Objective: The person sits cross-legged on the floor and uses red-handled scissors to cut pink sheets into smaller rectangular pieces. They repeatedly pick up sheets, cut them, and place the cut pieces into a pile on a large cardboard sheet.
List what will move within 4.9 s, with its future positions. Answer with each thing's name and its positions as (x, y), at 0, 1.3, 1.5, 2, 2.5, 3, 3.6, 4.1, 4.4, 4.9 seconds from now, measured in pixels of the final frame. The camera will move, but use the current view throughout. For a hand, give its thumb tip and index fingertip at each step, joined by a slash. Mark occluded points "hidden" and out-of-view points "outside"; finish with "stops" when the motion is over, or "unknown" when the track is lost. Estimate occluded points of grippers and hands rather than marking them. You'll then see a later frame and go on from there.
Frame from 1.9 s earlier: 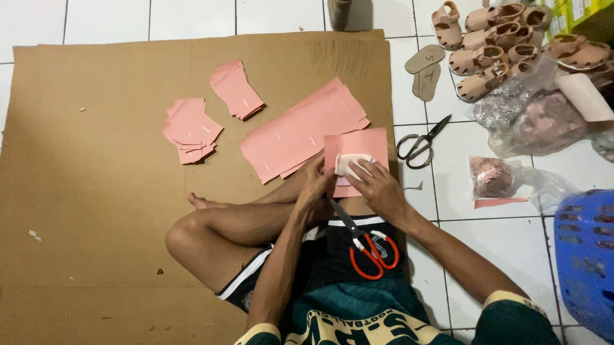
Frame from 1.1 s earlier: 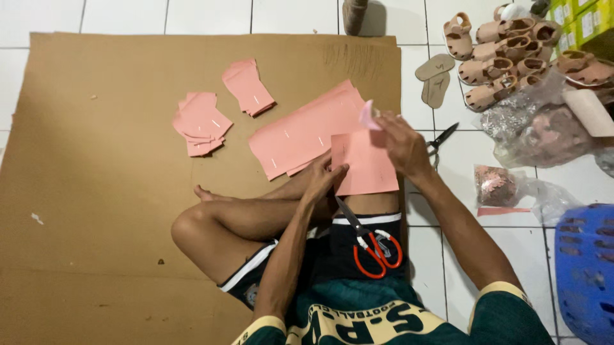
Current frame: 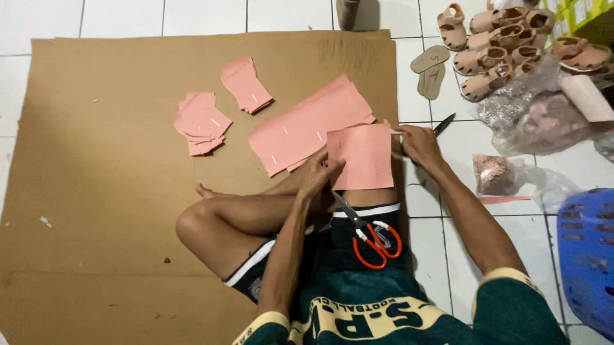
red-handled scissors: (367, 233) (373, 209) (373, 209) (377, 207) (377, 211) (375, 204) (375, 195) (375, 182) stops
small white and lilac cloth: (395, 130) (425, 139) stops
square pink sheet: (361, 157) (346, 139) (348, 140) (356, 151) (355, 155) (355, 162) (353, 170) (346, 158) stops
small pink cut piece: hidden hidden hidden hidden hidden hidden hidden (297, 154) (246, 130) (250, 89)
left hand: (342, 164)/(343, 151) (332, 152)/(327, 138) (332, 153)/(328, 139) (343, 162)/(339, 152) (344, 157)/(340, 147) (349, 167)/(343, 150) (352, 173)/(349, 155) (289, 152)/(287, 152) (262, 139)/(256, 134) (268, 115)/(269, 117)
right hand: (403, 128)/(393, 124) (364, 203)/(356, 201) (365, 204)/(358, 207) (366, 204)/(363, 211) (367, 208)/(367, 221) (368, 196)/(367, 214) (369, 191)/(365, 207) (370, 173)/(361, 168) stops

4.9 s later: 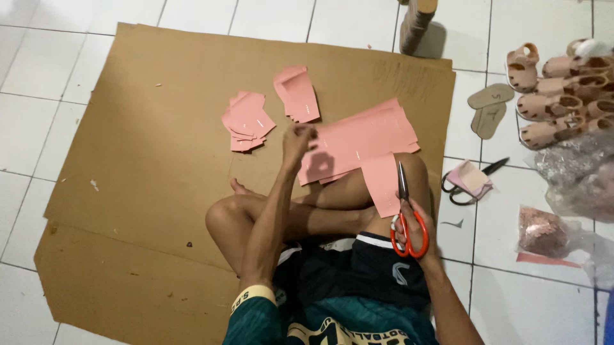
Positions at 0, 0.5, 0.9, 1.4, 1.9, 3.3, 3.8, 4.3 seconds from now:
red-handled scissors: (406, 213) (423, 218) (421, 216) (415, 214) (414, 211) (395, 275) (388, 253) (379, 236)
square pink sheet: (382, 184) (381, 171) (285, 118) (248, 115) stops
long pink sheet: (357, 139) (357, 139) (357, 139) (357, 139) (360, 137) (382, 180) stops
left hand: (312, 126)/(313, 128) (369, 183)/(367, 170) (279, 133)/(271, 120) (279, 136)/(273, 128) (315, 154)/(315, 148) (353, 201)/(351, 187) stops
right hand: (403, 202)/(393, 195) (434, 208)/(417, 194) (431, 204)/(415, 192) (422, 200)/(410, 189) (419, 201)/(406, 191) (387, 268)/(381, 277) (380, 246)/(372, 254) (371, 229)/(365, 241)

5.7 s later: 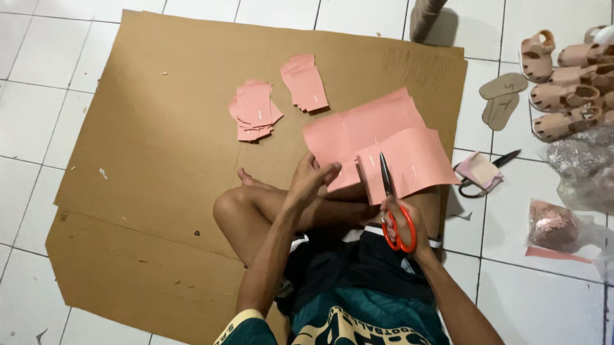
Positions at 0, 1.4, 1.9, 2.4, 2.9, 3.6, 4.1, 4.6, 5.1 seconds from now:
red-handled scissors: (393, 206) (401, 241) (399, 240) (397, 229) (394, 226) (391, 205) (404, 206) (417, 204) (423, 231)
long pink sheet: (407, 164) (392, 169) (390, 171) (390, 175) (391, 174) (403, 171) (403, 171) (403, 171) (393, 160)
small pink cut piece: (333, 158) (310, 93) stops
small pink cut piece: hidden hidden hidden hidden hidden (357, 187) (279, 143) (256, 109) (256, 109)
left hand: (337, 165)/(332, 161) (370, 188)/(367, 171) (368, 190)/(365, 174) (369, 186)/(365, 173) (360, 175)/(360, 165) (357, 181)/(358, 174) (282, 153)/(274, 144) (325, 168)/(322, 174) (386, 170)/(379, 165)
right hand: (391, 198)/(383, 212) (394, 235)/(385, 241) (391, 233)/(383, 240) (387, 222)/(390, 242) (383, 218)/(381, 234) (386, 198)/(382, 215) (403, 194)/(392, 209) (425, 193)/(401, 195) (422, 220)/(408, 228)

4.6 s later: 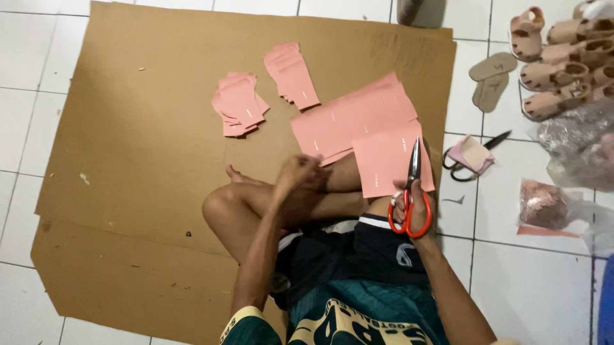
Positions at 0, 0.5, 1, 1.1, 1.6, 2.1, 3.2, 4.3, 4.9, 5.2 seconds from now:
red-handled scissors: (412, 193) (419, 219) (408, 216) (408, 215) (404, 221) (406, 218) (412, 198) (427, 197) (420, 191) (420, 193)
long pink sheet: (391, 159) (386, 149) (391, 137) (390, 137) (380, 148) (378, 157) (376, 180) (339, 114) (240, 96) (240, 96)
left hand: (317, 160)/(314, 166) (380, 160)/(373, 154) (384, 156)/(376, 155) (382, 157)/(375, 155) (377, 156)/(373, 155) (381, 169)/(377, 163) (385, 184)/(385, 174) (317, 110)/(313, 104) (295, 118)/(288, 111) (344, 129)/(331, 114)
right hand: (420, 181)/(395, 184) (418, 209)/(404, 217) (399, 212)/(391, 210) (398, 211)/(390, 211) (393, 217)/(399, 234) (396, 214)/(403, 232) (411, 189)/(402, 206) (435, 188)/(414, 192) (426, 181)/(409, 189) (422, 182)/(406, 189)

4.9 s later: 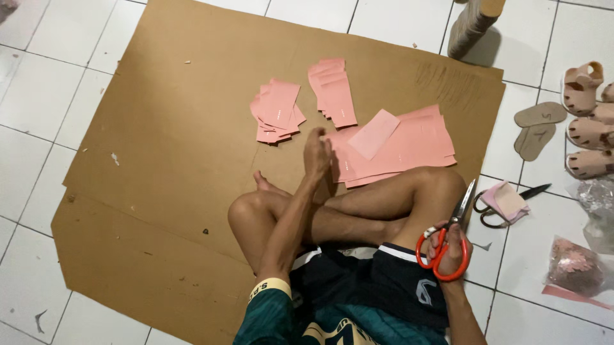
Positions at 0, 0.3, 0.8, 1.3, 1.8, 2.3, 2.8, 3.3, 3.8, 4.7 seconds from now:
red-handled scissors: (450, 233) (449, 234) (447, 232) (414, 175) (375, 134) (393, 144) (434, 213) (443, 269) (462, 293) (419, 278)
small pink cut piece: (374, 134) (382, 129) (348, 104) (341, 103) (338, 91) stops
long pink sheet: (401, 144) (401, 144) (401, 144) (401, 144) (401, 144) (401, 144) (431, 122) (418, 182) (493, 173) (416, 199)
left hand: (331, 135)/(324, 127) (377, 153)/(366, 137) (349, 88)/(340, 74) (335, 99)/(308, 90) (333, 70)/(317, 56) (343, 150)/(332, 131) (424, 114)/(429, 103) (385, 178)/(377, 163) (483, 158)/(485, 151) (396, 210)/(393, 203)
right hand: (458, 224)/(437, 227) (454, 224)/(435, 227) (450, 222)/(433, 225) (403, 172)/(400, 179) (364, 128)/(367, 134) (385, 138)/(383, 146) (429, 207)/(423, 199) (432, 264)/(435, 256) (457, 285)/(446, 271) (415, 273)/(400, 270)

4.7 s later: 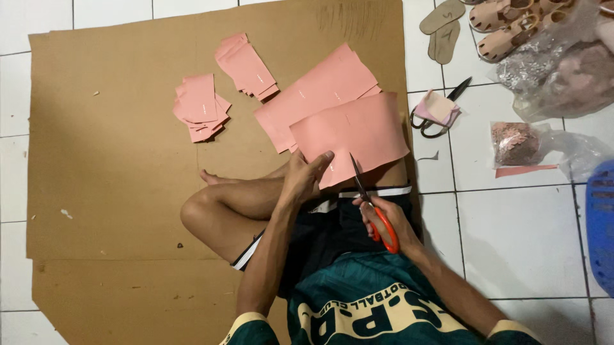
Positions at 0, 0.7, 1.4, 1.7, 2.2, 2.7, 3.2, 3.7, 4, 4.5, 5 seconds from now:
red-handled scissors: (372, 206) (364, 196) (351, 169) (349, 171) (353, 192) (390, 208) (374, 212) (369, 203) (367, 198) (364, 196) (358, 181)
long pink sheet: (350, 137) (351, 141) (353, 139) (369, 134) (369, 134) (367, 134) (349, 133) (353, 139) (355, 143) (357, 150) (358, 150)
small pink cut piece: hidden hidden hidden (308, 161) (194, 102) (204, 105) stops
left hand: (329, 153)/(326, 148) (332, 159)/(328, 153) (329, 167)/(328, 159) (313, 163)/(311, 164) (195, 107)/(180, 111) (352, 152)/(351, 163) (331, 154)/(324, 146) (337, 158)/(329, 149) (336, 156)/(328, 146) (329, 148)/(323, 135) (333, 156)/(327, 142)
right hand: (365, 202)/(356, 206) (354, 194)/(353, 206) (340, 162)/(350, 180) (343, 165)/(345, 183) (350, 183)/(342, 197) (386, 200)/(376, 209) (368, 208)/(361, 217) (360, 199)/(360, 213) (358, 193)/(357, 208) (355, 190)/(357, 208) (348, 178)/(354, 194)

